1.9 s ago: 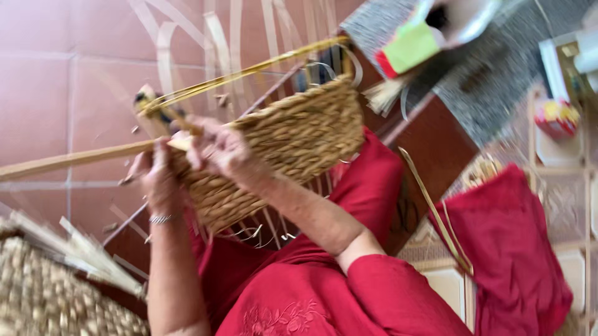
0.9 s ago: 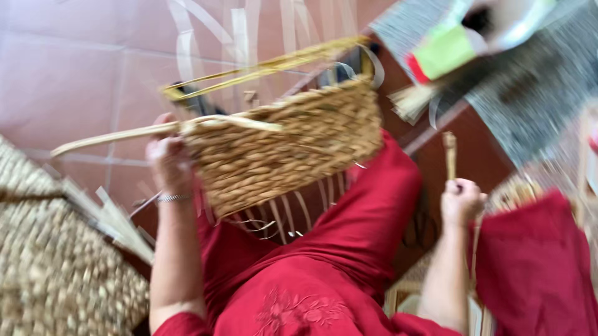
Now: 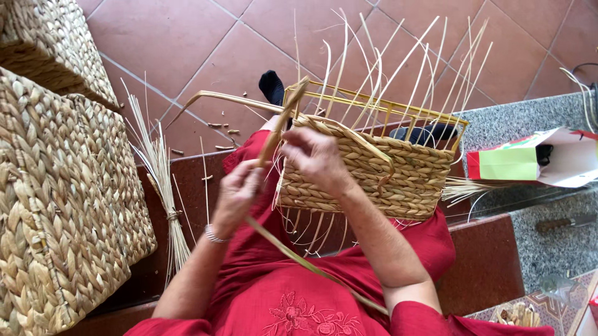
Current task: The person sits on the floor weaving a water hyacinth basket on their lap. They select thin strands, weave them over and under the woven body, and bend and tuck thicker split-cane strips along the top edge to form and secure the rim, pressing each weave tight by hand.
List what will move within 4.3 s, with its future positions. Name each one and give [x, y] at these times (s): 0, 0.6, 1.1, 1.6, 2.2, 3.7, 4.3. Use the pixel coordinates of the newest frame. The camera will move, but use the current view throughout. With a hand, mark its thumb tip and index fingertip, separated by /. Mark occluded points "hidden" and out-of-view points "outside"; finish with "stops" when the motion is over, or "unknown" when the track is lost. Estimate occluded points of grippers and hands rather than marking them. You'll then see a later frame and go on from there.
long water hyacinth strand: [248, 210] [216, 188] [237, 157] [347, 114] [411, 150] [332, 176] [325, 173]
left hand: [261, 173]/[270, 167] [247, 141]/[251, 139] [267, 132]/[267, 127] [267, 115]/[262, 113] [283, 115]/[278, 98] [301, 124]/[300, 115] [314, 121]/[312, 117]
right hand: [285, 149]/[283, 137] [322, 100]/[313, 93] [334, 99]/[337, 99] [507, 138]/[507, 138] [564, 220]/[573, 214] [318, 117]/[313, 109] [331, 114]/[334, 103]

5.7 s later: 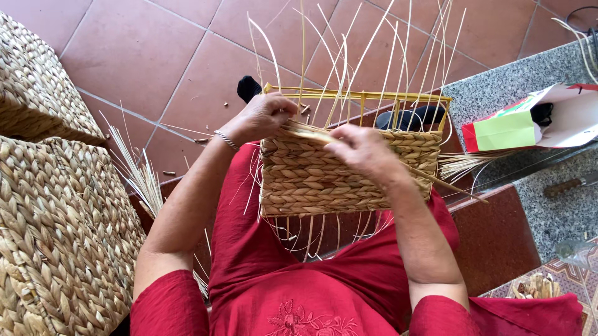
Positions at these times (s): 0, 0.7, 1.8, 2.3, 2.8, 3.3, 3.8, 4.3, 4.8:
left hand: [286, 115]/[294, 111] [308, 134]/[296, 126] [300, 116]/[294, 100] [309, 115]/[313, 115] [312, 148]/[306, 134] [306, 132]/[307, 125] [306, 123]/[300, 117] [306, 119]/[307, 108] [315, 124]/[322, 125]
right hand: [331, 147]/[331, 142] [346, 106]/[346, 104] [323, 138]/[332, 135] [326, 156]/[328, 152] [328, 112]/[336, 117] [328, 130]/[334, 127] [321, 140]/[334, 141] [377, 141]/[390, 137] [348, 156]/[349, 157]

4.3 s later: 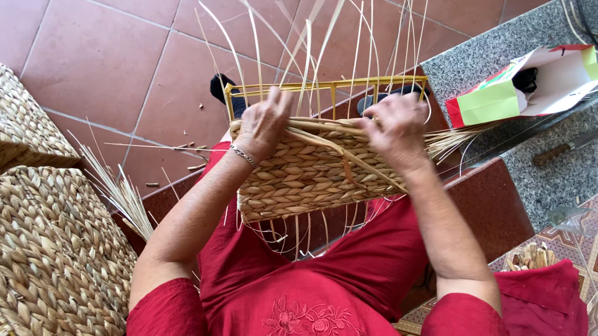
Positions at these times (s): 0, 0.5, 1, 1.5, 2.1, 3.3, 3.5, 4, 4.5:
water hyacinth basket with yellow frame: [329, 161] [327, 160] [329, 160] [325, 160] [323, 161] [321, 163] [321, 164] [317, 165] [316, 163]
left hand: [281, 109]/[281, 97] [291, 113]/[298, 112] [306, 145]/[288, 131] [291, 128]/[287, 124] [290, 113]/[282, 100] [314, 136]/[303, 126] [300, 125]/[306, 110] [295, 125]/[294, 121] [296, 111]/[290, 104]
right hand: [356, 123]/[369, 116] [329, 142]/[330, 143] [325, 115]/[333, 119] [301, 119]/[312, 116] [316, 130]/[325, 132] [328, 118]/[330, 117] [326, 117]/[328, 115] [305, 119]/[318, 111] [317, 131]/[324, 136]

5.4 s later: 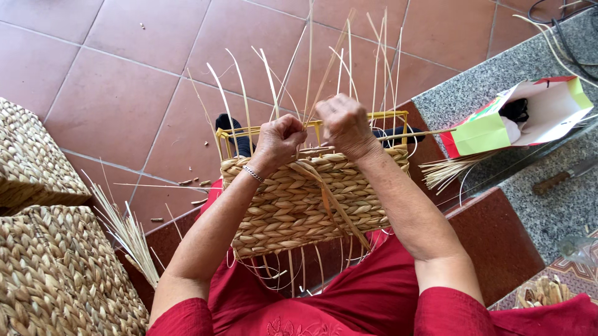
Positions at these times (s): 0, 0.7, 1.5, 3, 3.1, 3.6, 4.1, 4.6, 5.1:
water hyacinth basket with yellow frame: [316, 194] [316, 189] [312, 189] [308, 176] [311, 175] [312, 174] [312, 173] [313, 178] [295, 184]
thin cane stick piece: hidden hidden hidden hidden hidden [320, 98] [320, 98] [288, 139] [264, 170]
left hand: [306, 134]/[303, 134] [295, 113]/[294, 110] [216, 170]/[205, 162] [223, 170]/[223, 172] [223, 168]/[223, 170] [230, 165]/[229, 166] [234, 164]/[224, 157] [293, 137]/[293, 122] [260, 153]/[256, 155]
right hand: [335, 106]/[322, 108] [426, 151]/[424, 147] [349, 261]/[335, 254] [314, 277]/[307, 257] [315, 276]/[307, 255] [313, 277]/[306, 255] [297, 254]/[294, 242] [291, 281]/[301, 271] [432, 317]/[431, 314]

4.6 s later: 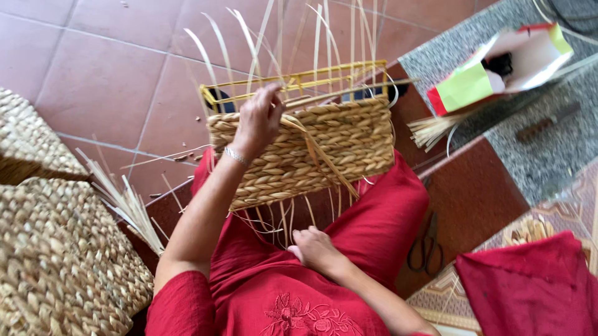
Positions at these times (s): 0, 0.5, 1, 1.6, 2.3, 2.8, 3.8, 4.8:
water hyacinth basket with yellow frame: [301, 145] [285, 154] [286, 147] [298, 148] [300, 152] [302, 152] [296, 147] [300, 154]
dark metal scissors: [427, 247] [427, 247] [427, 250] [395, 176] [307, 132] [304, 131] [422, 165] [442, 201]
thin cane stick piece: [265, 93] [246, 130] [223, 105] [205, 140] [215, 115] [228, 117] [391, 182] [432, 196]
left hand: [278, 105]/[277, 89] [247, 124]/[243, 125] [249, 117]/[247, 119] [258, 126]/[257, 121] [265, 126]/[262, 123] [272, 127]/[270, 127] [308, 154]/[310, 144] [273, 115]/[269, 113]
right hand: [286, 248]/[296, 239] [423, 274]/[423, 272] [408, 260]/[426, 253] [383, 200]/[401, 175] [305, 159]/[308, 124] [300, 160]/[305, 125] [405, 166]/[416, 153] [448, 193]/[460, 187]

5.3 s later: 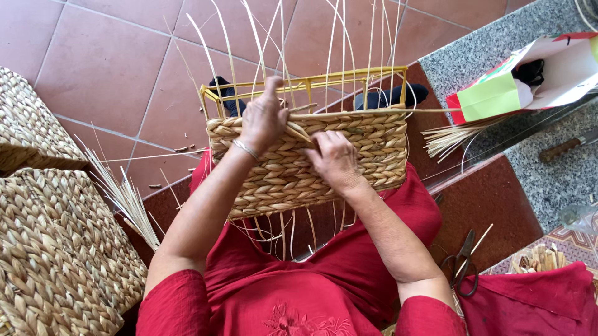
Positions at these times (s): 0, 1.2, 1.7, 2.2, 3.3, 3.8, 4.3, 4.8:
left hand: [283, 110]/[279, 87] [301, 108]/[301, 99] [291, 115]/[286, 112] [296, 113]/[289, 88] [301, 107]/[295, 102] [302, 119]/[310, 120] [198, 129]/[181, 120] [208, 126]/[217, 133]
right hand: [302, 149]/[313, 137] [324, 110]/[326, 108] [298, 122]/[317, 117] [322, 147]/[330, 127] [316, 109]/[315, 111] [309, 102]/[305, 95] [326, 104]/[323, 102] [353, 107]/[349, 116]

